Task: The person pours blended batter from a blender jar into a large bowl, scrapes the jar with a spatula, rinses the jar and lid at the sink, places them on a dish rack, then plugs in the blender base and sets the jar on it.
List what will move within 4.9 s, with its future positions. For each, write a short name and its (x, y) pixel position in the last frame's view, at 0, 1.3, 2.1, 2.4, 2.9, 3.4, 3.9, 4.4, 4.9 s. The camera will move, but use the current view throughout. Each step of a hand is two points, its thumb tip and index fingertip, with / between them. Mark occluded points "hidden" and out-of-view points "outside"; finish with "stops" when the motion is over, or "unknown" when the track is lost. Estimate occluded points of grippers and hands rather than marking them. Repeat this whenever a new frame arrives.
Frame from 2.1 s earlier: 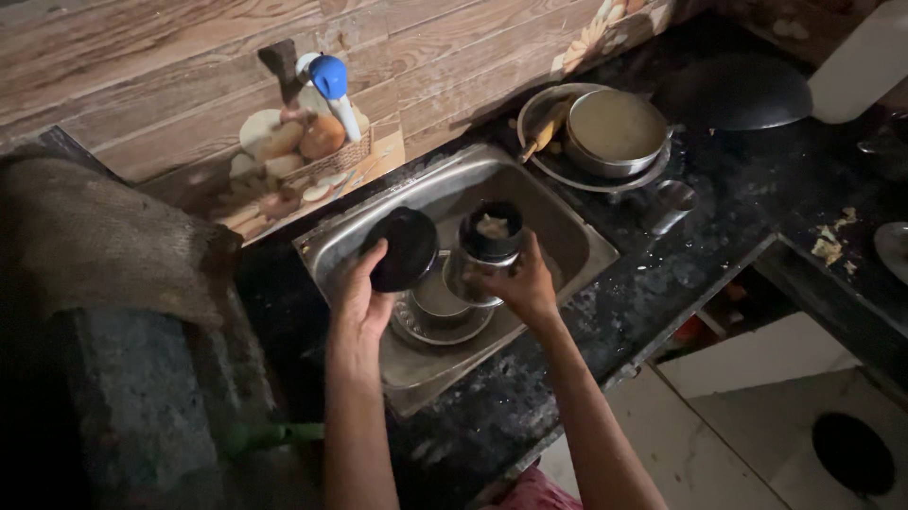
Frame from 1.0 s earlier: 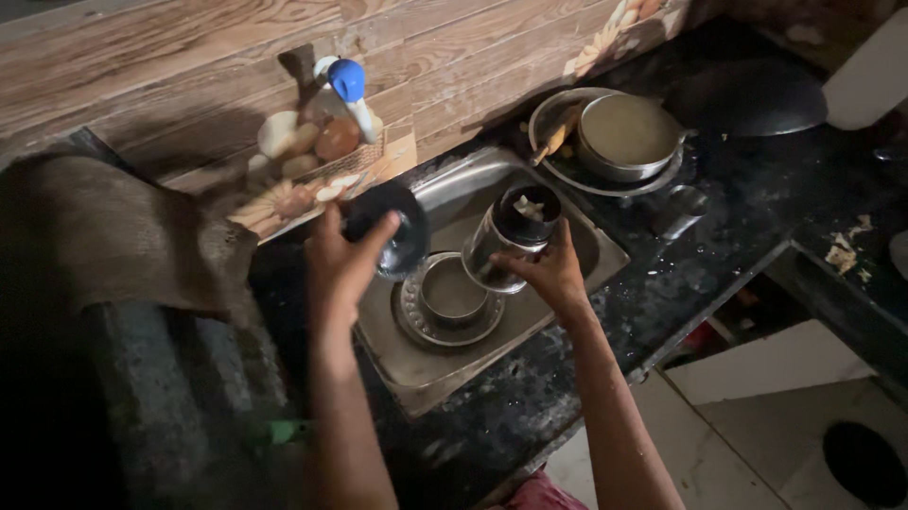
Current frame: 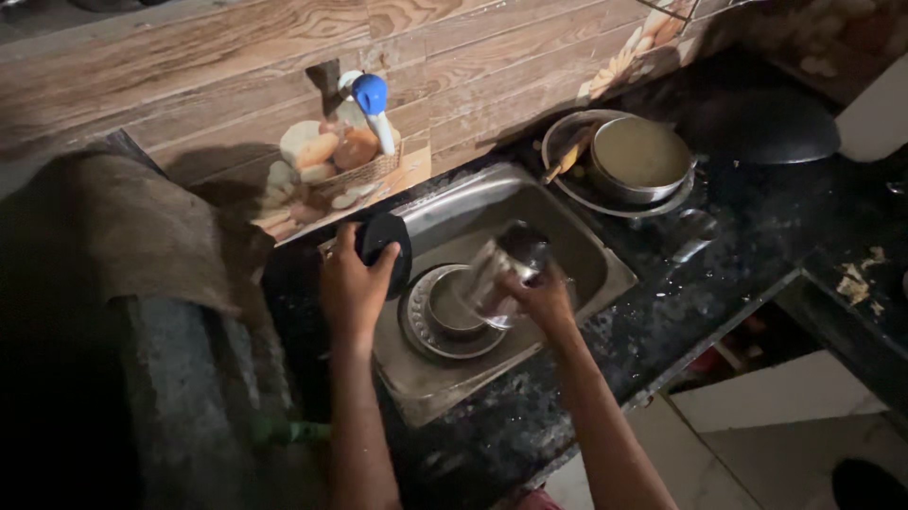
small steel blender jar: (505, 273) (436, 57) outside outside outside outside outside hidden hidden
round black jar lid: (384, 252) outside outside outside outside outside outside hidden hidden
left hand: (398, 240)/(365, 222) (184, 13)/outside outside outside outside outside (346, 132)/(303, 72) (553, 280)/(541, 216) (819, 405)/(828, 361)
right hand: (492, 282)/(537, 256) (424, 110)/(497, 47) outside outside outside outside (467, 123)/(523, 53) (739, 362)/(840, 344) outside

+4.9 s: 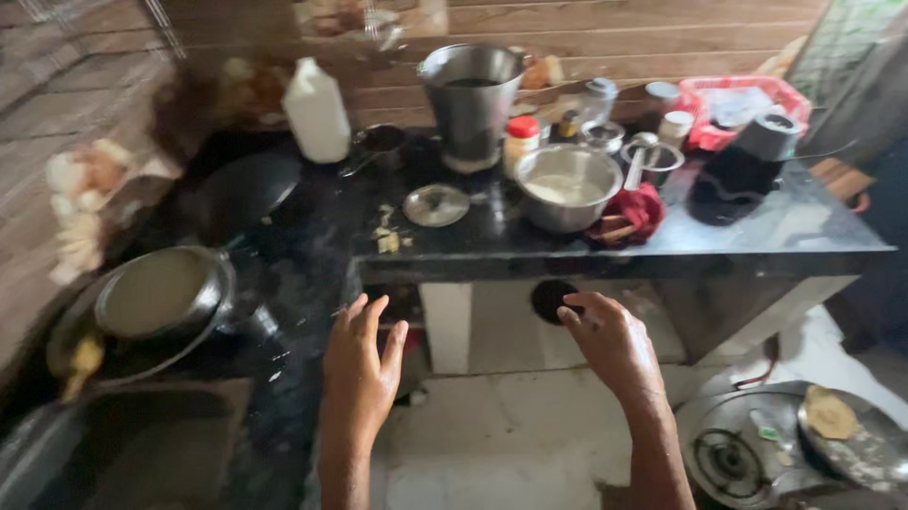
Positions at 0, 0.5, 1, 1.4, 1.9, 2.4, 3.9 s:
large steel bucket: (471, 105) (471, 105) (471, 105) (471, 105) (467, 91) (436, 94) (401, 99)
jar with red lid: (521, 144) (521, 144) (521, 144) (521, 144) (521, 144) (521, 144) outside
clear jar with flat grey lid: hidden (541, 131) (541, 131) (541, 131) (541, 131) (541, 131) outside
left hand: (405, 327)/(382, 299) (547, 209)/(540, 197) (531, 169)/(512, 161) (527, 142)/(516, 139) (531, 113)/(524, 99) (506, 119)/(499, 103) outside
right hand: (562, 312)/(575, 298) (683, 211)/(683, 210) (644, 165)/(649, 165) (616, 146)/(619, 144) (521, 81)/(523, 79) (495, 99)/(500, 79) outside

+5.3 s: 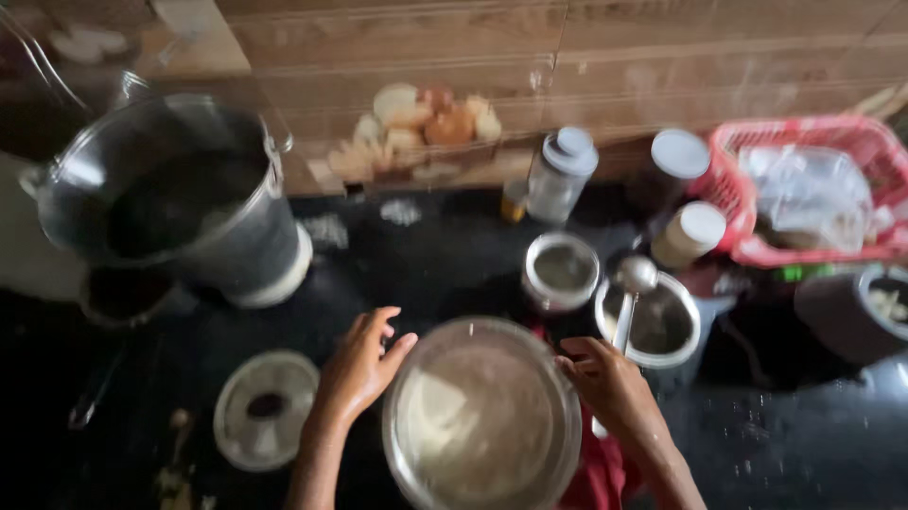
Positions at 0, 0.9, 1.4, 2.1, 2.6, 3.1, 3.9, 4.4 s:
large steel bowl of batter: (482, 418) (435, 288) (423, 213) (452, 195) stops
red cloth: (599, 460) (599, 460) (599, 460) (599, 460) (531, 390) (470, 376) (463, 344) (463, 344)
steel ladle: (624, 319) (624, 319) (624, 319) (624, 319) (624, 319) (624, 319) (617, 247) (607, 251)
small round narrow-necked steel pot: (560, 273) (560, 273) (560, 273) (560, 273) (560, 273) (560, 273) (568, 244) (562, 268)
small rimmed steel bowl: (650, 317) (650, 317) (650, 317) (650, 317) (650, 317) (650, 317) (651, 288) (649, 305)
left hand: (414, 335)/(396, 311) (360, 255)/(349, 277) (358, 190)/(350, 207) (415, 236)/(404, 227) (576, 450)/(578, 407) (467, 381)/(464, 369) (600, 296)/(580, 259) (595, 298)/(579, 285)
right hand: (558, 359)/(564, 341) (508, 271)/(517, 273) (484, 193)/(486, 198) (557, 241)/(559, 226) (646, 357)/(654, 350) (690, 385)/(697, 373) (674, 314)/(681, 303) (686, 325)/(692, 304)

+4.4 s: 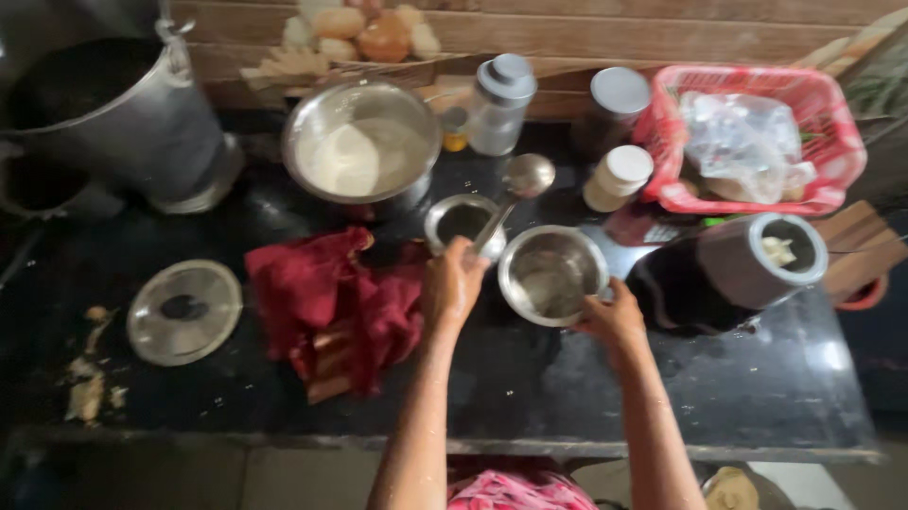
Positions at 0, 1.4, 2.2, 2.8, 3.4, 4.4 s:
steel ladle: (502, 213) outside outside outside outside hidden
small round narrow-necked steel pot: (464, 231) outside outside outside stops
small rimmed steel bowl: (552, 276) (92, 387) (56, 410) outside outside outside
left hand: (485, 260)/(471, 247) outside outside outside outside unknown
right hand: (585, 298)/(598, 278) (139, 386)/(147, 357) (82, 422)/(112, 387) outside outside outside

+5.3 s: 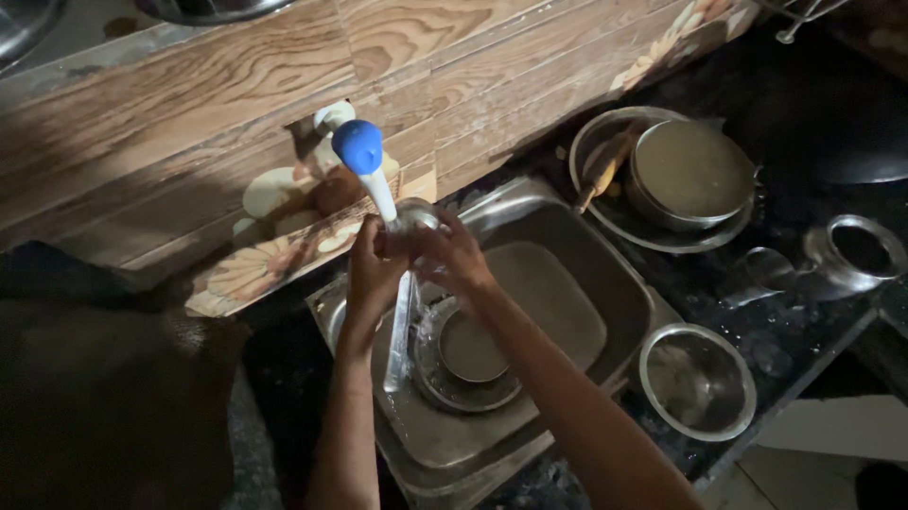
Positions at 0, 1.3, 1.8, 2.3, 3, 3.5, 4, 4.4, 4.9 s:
steel ladle: (404, 290) (534, 203) outside hidden outside outside hidden hidden hidden
small rimmed steel bowl: (695, 382) (695, 382) (695, 382) (695, 382) (695, 382) (695, 382) (685, 398) (467, 294) (420, 248)
left hand: (415, 243)/(400, 227) (501, 222)/(497, 211) outside outside outside outside (542, 207)/(504, 182) (406, 112)/(402, 118) (448, 276)/(423, 228)
right hand: (426, 232)/(421, 225) (596, 232)/(598, 210) outside unknown

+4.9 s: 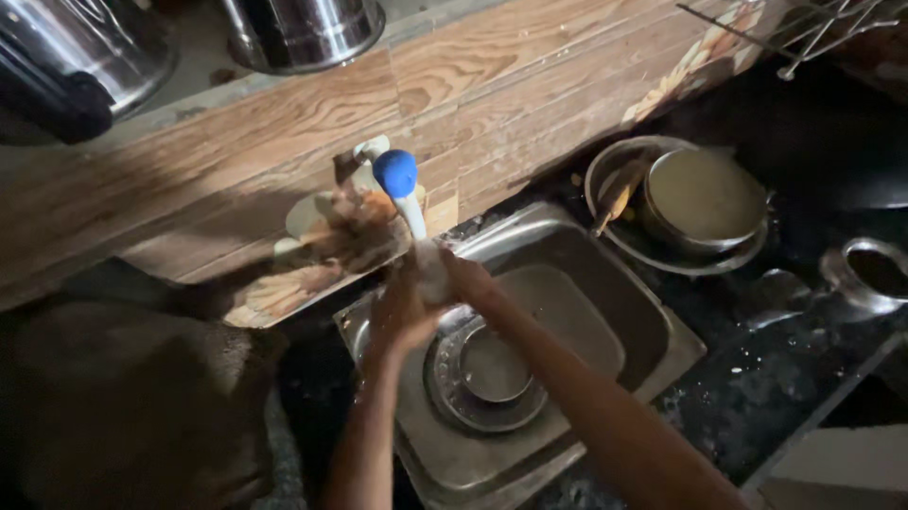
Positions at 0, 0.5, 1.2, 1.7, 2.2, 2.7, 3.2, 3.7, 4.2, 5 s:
small rimmed steel bowl: (426, 276) (425, 285) (421, 288) (427, 277) (431, 303) (435, 298) (445, 306) (429, 288) (423, 293) (405, 320)
left hand: (452, 299)/(428, 257) (456, 294)/(449, 295) (437, 283)/(437, 269) (392, 251)/(413, 250) (463, 311)/(465, 301) (432, 282)/(444, 275) (421, 296)/(431, 289) (457, 322)/(451, 316) (452, 333)/(444, 318) (368, 318)/(386, 306)
right hand: (447, 258)/(441, 263) (470, 266)/(447, 276) (473, 264)/(431, 281) (458, 262)/(424, 277) (455, 280)/(432, 290) (454, 270)/(448, 271) (457, 267)/(443, 286) (478, 334)/(468, 340) (459, 275)/(453, 257) (415, 227)/(396, 225)

